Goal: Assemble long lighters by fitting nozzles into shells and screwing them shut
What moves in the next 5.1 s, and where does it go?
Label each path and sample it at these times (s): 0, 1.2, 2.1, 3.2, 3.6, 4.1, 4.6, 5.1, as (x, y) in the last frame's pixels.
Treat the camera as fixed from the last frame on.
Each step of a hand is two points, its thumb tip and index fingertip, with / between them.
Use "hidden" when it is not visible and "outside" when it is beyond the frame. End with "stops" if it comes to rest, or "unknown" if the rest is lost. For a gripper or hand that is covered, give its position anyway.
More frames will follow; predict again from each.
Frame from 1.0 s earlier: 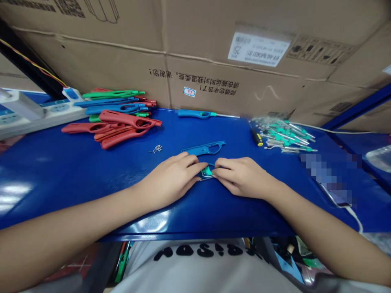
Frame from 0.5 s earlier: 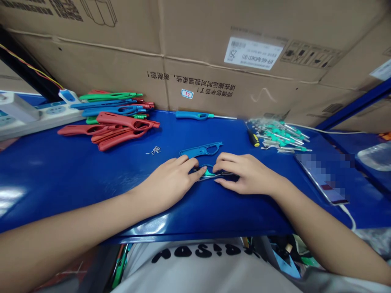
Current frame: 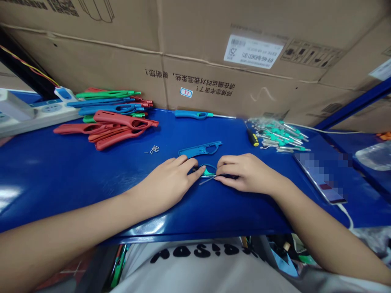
small clear gas tank: hidden hidden hidden (196, 155) (193, 152) (197, 160) (199, 165) (198, 165)
left hand: (192, 179)/(204, 170) (198, 177)/(206, 165) (197, 185)/(210, 164) (201, 167)/(196, 164) (196, 157)/(197, 163) (194, 161)/(195, 170) (200, 164)/(198, 174) (198, 161)/(195, 171)
right hand: (218, 178)/(219, 178) (223, 156)/(217, 154) (260, 138)/(261, 135) (211, 180)/(207, 176) (209, 168)/(211, 169) (207, 172)/(208, 170) (207, 170)/(209, 170) (207, 166)/(210, 171)

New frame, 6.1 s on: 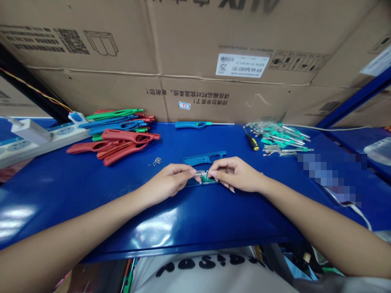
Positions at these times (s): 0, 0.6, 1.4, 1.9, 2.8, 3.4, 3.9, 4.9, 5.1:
small clear gas tank: (199, 173) (200, 173) (201, 173) (201, 171) (192, 179) stops
left hand: (200, 170)/(199, 181) (202, 170)/(200, 182) (203, 170)/(200, 183) (201, 168)/(194, 180) (190, 176)/(186, 178) (189, 176)/(184, 177) (188, 181)/(190, 179) stops
right hand: (208, 175)/(209, 179) (208, 176)/(208, 179) (208, 172)/(214, 177) (208, 170)/(212, 176) (210, 166)/(208, 169) (210, 168)/(208, 170) (209, 174)/(202, 171) (212, 193)/(197, 183) (212, 192)/(197, 183)

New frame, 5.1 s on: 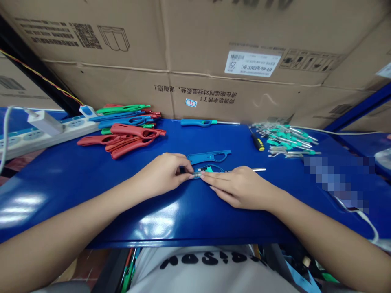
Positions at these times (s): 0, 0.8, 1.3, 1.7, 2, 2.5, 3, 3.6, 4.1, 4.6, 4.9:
blue lighter shell half (cover): (208, 157) (208, 157) (208, 157) (208, 157) (210, 152) (210, 164) (209, 168) stops
left hand: (192, 175)/(193, 175) (192, 174)/(195, 176) (193, 174)/(194, 176) (192, 175)/(195, 175) (194, 165)/(200, 154) (197, 173)/(203, 161) (195, 177)/(202, 166) (193, 175)/(199, 166) (190, 176)/(197, 166) (189, 175)/(195, 166) (192, 175)/(197, 165)
right hand: (216, 189)/(201, 180) (214, 185)/(201, 179) (214, 191)/(201, 184) (225, 162)/(220, 159) (226, 155)/(225, 155) (220, 174)/(213, 157) (220, 173)/(212, 163) (219, 177)/(213, 165) (215, 178)/(211, 164) (217, 178)/(211, 165) (219, 175)/(217, 169)

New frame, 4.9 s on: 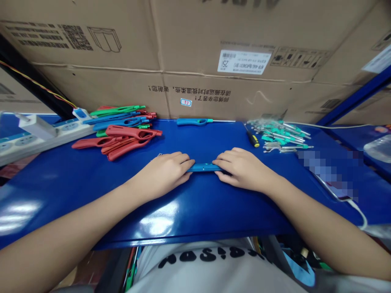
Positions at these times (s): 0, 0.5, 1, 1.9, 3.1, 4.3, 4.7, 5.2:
blue lighter shell half (cover): (203, 167) (204, 164) (202, 166) (204, 160) (192, 175) (198, 172) (201, 170) (208, 173)
blue lighter shell half with green trigger and metal nozzle: (203, 170) (204, 166) (202, 168) (204, 163) (193, 178) (198, 176) (200, 174) (208, 177)
black and yellow screwdriver: (253, 138) (253, 138) (253, 138) (253, 138) (253, 138) (253, 138) (253, 138) (244, 136)
left hand: (190, 174)/(194, 164) (192, 168)/(190, 168) (197, 172)/(198, 159) (193, 167)/(192, 163) (203, 169)/(195, 185) (198, 177)/(200, 166) (195, 176)/(200, 162) (193, 183)/(201, 172)
right hand: (216, 173)/(214, 167) (214, 169)/(215, 166) (215, 164)/(218, 169) (219, 165)/(214, 160) (219, 167)/(216, 165) (216, 172)/(217, 171) (221, 163)/(224, 159) (241, 140)/(243, 137)

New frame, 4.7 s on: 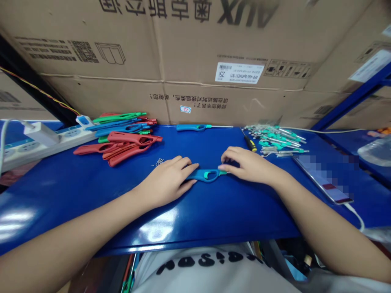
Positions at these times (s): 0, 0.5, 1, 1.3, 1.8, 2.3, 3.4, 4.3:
blue lighter shell half (cover): (200, 175) (207, 178) (209, 186) (209, 186) (216, 183) stops
blue lighter shell half with green trigger and metal nozzle: (200, 178) (207, 181) (209, 189) (209, 190) (216, 186) stops
black and yellow screwdriver: (250, 143) (242, 141) (196, 167) (195, 169) (228, 143) (231, 146) (237, 146) (217, 149)
tiny silver screw: hidden hidden hidden (160, 164) (190, 152) (194, 164) (201, 178) (204, 188)
left hand: (195, 180)/(199, 167) (192, 187)/(201, 176) (203, 199)/(208, 190) (204, 200)/(210, 188) (207, 192)/(208, 181) (198, 166)/(197, 168) (205, 181)/(205, 185) (209, 192)/(210, 193)
right hand: (219, 168)/(223, 164) (239, 144)/(241, 142) (205, 169)/(197, 163) (204, 171)/(195, 164) (240, 136)/(232, 139) (242, 137)/(235, 142) (246, 129)/(238, 139) (214, 156)/(208, 121)

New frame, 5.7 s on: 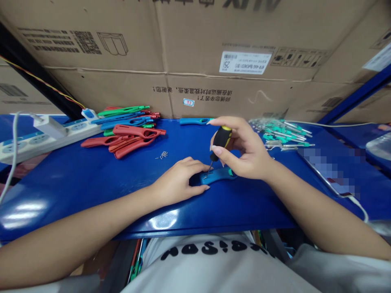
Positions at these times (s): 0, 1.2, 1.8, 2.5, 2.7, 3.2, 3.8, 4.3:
black and yellow screwdriver: (220, 143) (235, 132) (226, 139) (217, 145) (214, 144) (220, 148) (214, 144) (215, 147)
left hand: (208, 188)/(215, 171) (211, 175)/(213, 174) (212, 184)/(215, 172) (208, 187)/(213, 177) stops
right hand: (213, 155)/(209, 125) (232, 135)/(234, 105) (221, 146)/(220, 119) (213, 156)/(208, 125) (211, 158)/(204, 124) (208, 161)/(204, 133) (221, 144)/(204, 118) (216, 150)/(205, 132)

